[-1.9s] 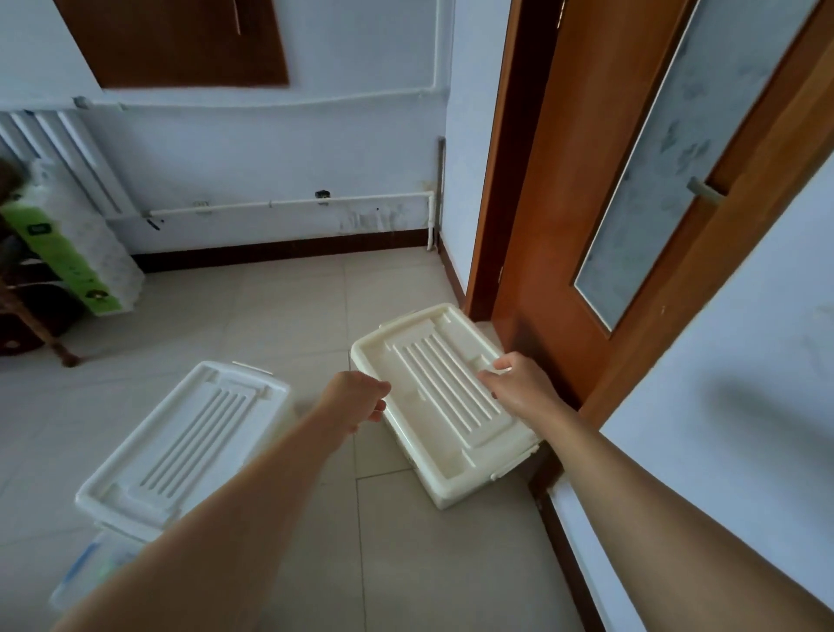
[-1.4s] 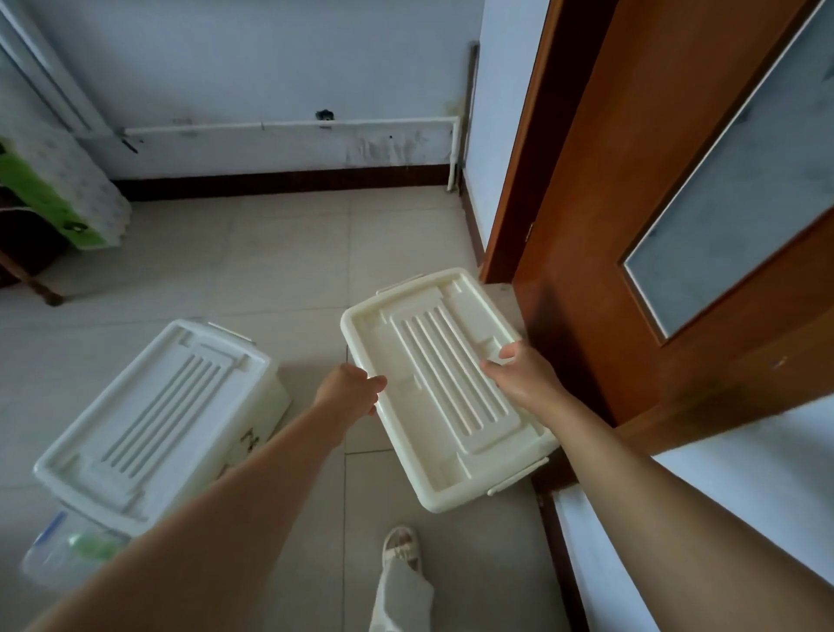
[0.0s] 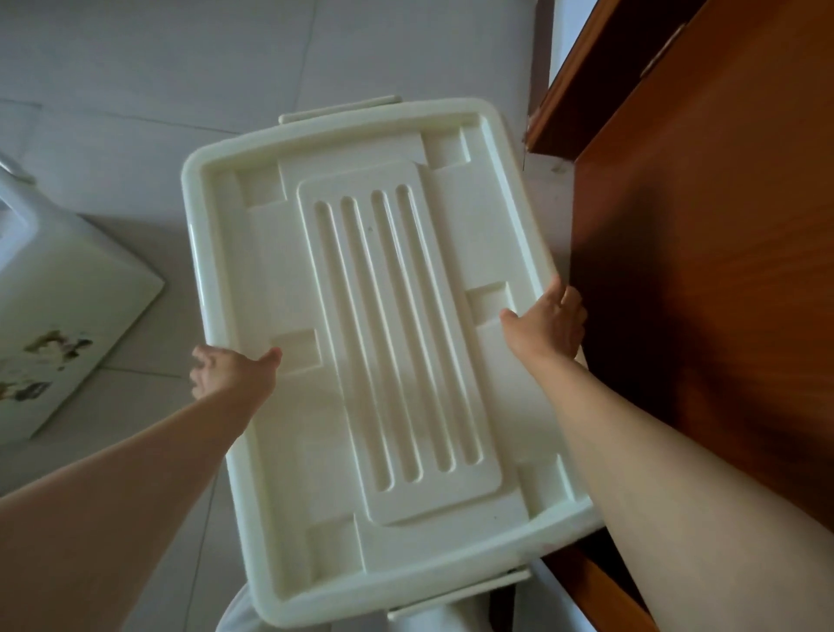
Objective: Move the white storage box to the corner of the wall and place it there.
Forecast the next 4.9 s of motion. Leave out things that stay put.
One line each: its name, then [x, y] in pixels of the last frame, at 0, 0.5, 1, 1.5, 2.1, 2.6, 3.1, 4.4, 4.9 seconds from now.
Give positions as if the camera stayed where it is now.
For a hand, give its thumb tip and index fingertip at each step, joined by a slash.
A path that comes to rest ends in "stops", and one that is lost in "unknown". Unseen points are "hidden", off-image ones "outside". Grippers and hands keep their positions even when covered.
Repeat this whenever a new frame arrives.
large cream-white storage box: [394, 343] [395, 340] [389, 335] [318, 240] outside outside outside outside outside
left hand: [278, 346]/[199, 356] [284, 356]/[220, 376] [274, 351]/[223, 379] [133, 215]/[62, 244] outside outside outside outside outside
right hand: [508, 308]/[564, 276] [497, 298]/[556, 285] [492, 300]/[552, 293] [468, 187]/[543, 201] outside outside outside outside outside

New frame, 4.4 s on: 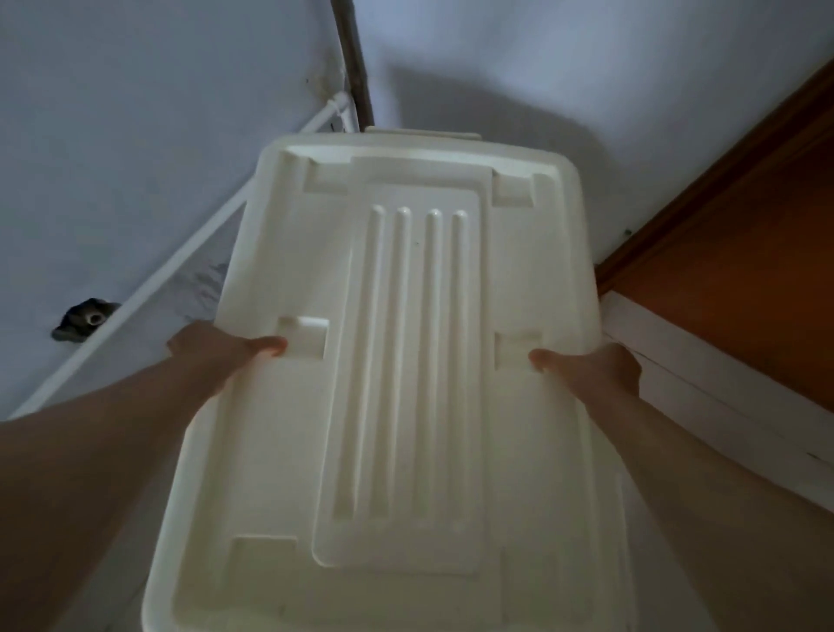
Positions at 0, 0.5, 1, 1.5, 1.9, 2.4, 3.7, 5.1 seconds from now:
large cream-white storage box: [407, 370] [345, 340] [320, 324] [331, 321] [325, 317] [327, 318] [327, 318] [338, 309]
left hand: [289, 343]/[242, 350] [257, 283]/[215, 268] [256, 268]/[224, 245] [271, 271]/[239, 243] [269, 265]/[236, 235] [268, 287]/[233, 241] [380, 343]/[331, 333] [396, 429]/[377, 407]
right hand: [532, 356]/[580, 363] [452, 365]/[507, 395] [400, 353]/[451, 394] [407, 352]/[438, 381] [399, 346]/[443, 378] [386, 356]/[451, 368] [451, 307]/[465, 270] [484, 320]/[467, 326]

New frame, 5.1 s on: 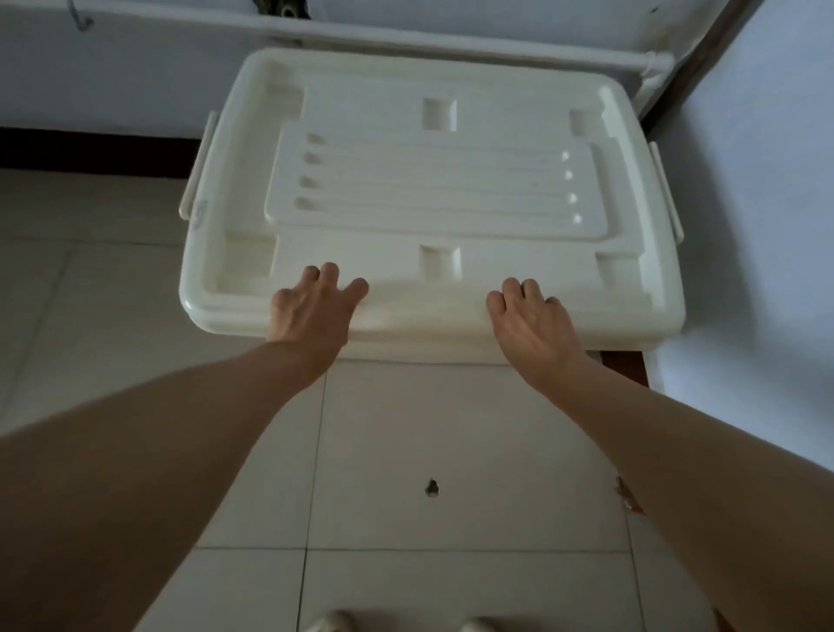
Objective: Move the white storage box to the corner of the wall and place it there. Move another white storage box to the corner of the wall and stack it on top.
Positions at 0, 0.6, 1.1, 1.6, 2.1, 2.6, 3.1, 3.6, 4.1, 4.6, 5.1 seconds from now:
large cream-white storage box: [437, 193] [467, 194] stops
left hand: [341, 322]/[353, 284] [365, 322]/[383, 287] [384, 319]/[379, 282] [391, 274]/[407, 203] [440, 174]/[438, 47] [359, 124]/outside [81, 273]/[88, 145] outside unknown
right hand: [541, 353]/[519, 333] [564, 354]/[544, 318] [559, 334]/[547, 295] [635, 302]/[606, 247] [802, 218]/[757, 115] [790, 146]/[736, 49] [446, 243]/[425, 140] outside unknown

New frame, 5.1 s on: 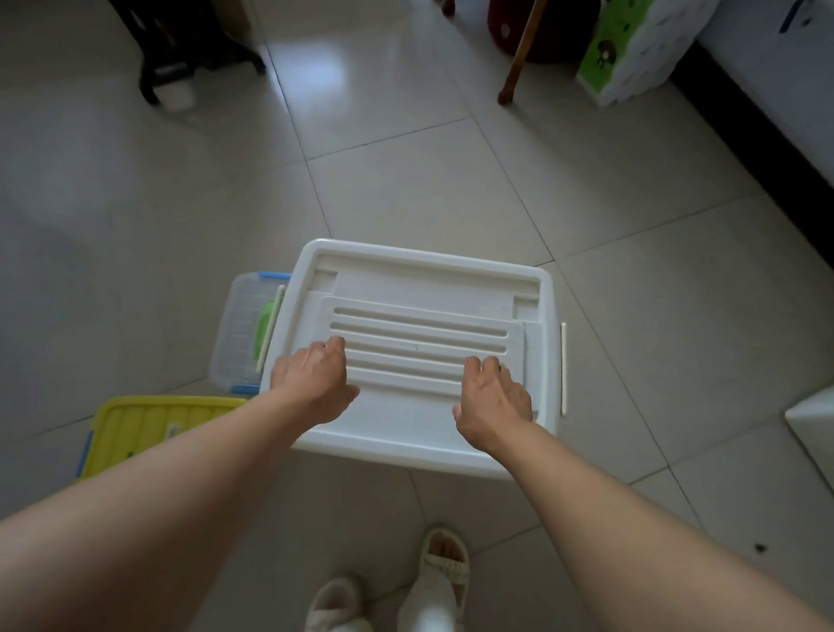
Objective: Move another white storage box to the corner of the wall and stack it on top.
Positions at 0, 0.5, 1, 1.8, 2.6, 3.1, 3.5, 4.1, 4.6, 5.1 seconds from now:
white storage box with cartoon print: [414, 349] [414, 349] [431, 349] [473, 399] [482, 447] [478, 449] [478, 449] [480, 448] [512, 483] outside
left hand: [357, 378]/[338, 342] [261, 369]/[292, 348] [273, 363]/[293, 360] [353, 507]/[386, 488] [396, 599]/[431, 580] [418, 571]/[427, 530] [400, 412]/[415, 372] [413, 366]/[391, 358] [443, 363]/[412, 357] [738, 357]/[624, 341]
right hand: [466, 399]/[471, 364] [302, 426]/[316, 378] [266, 405]/[279, 383] [391, 599]/[405, 511] outside/[450, 607] [430, 597]/[460, 584] [508, 549]/[561, 554] [570, 518]/[578, 542] [639, 581]/[640, 612] outside

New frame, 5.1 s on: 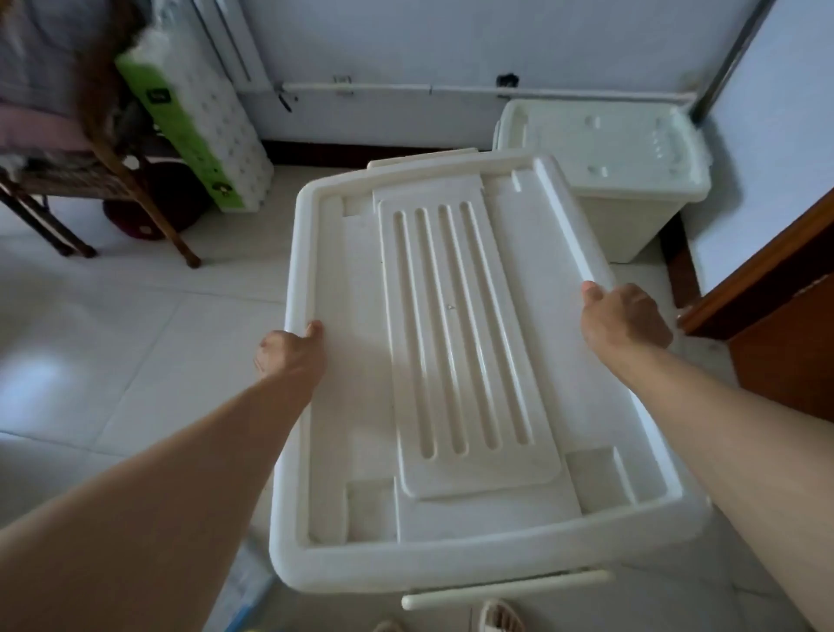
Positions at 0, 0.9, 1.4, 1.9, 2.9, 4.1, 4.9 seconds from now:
white storage box with cartoon print: [461, 336] [594, 64] outside outside [616, 9] [611, 31] [613, 14]
left hand: [312, 318]/[296, 347] [455, 10]/[424, 55] outside outside outside [610, 14]/[608, 7] outside
right hand: [596, 276]/[621, 298] [795, 12]/[797, 70] outside outside [653, 39]/[637, 71] [619, 58]/[630, 82] [667, 27]/[690, 44]

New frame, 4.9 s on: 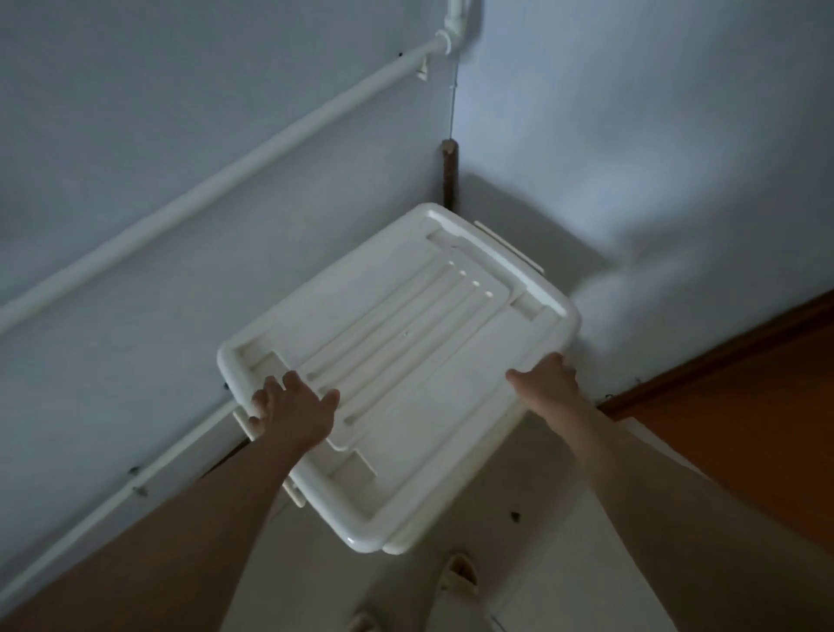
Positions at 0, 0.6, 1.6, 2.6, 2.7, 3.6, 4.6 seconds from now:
white storage box with cartoon print: [397, 354] [397, 354] [418, 343] [434, 330] [438, 333] [442, 340] [459, 345]
left hand: [333, 388]/[286, 373] [324, 471]/[270, 468] [363, 476]/[319, 504] [349, 462]/[335, 503] [358, 463]/[344, 502] [356, 473]/[332, 512] [480, 449]/[453, 446]
right hand: [512, 372]/[545, 366] [525, 379]/[550, 354] [560, 314]/[567, 287] [548, 276]/[569, 279] [550, 277]/[572, 280] [551, 284]/[566, 280] [548, 378]/[541, 358]

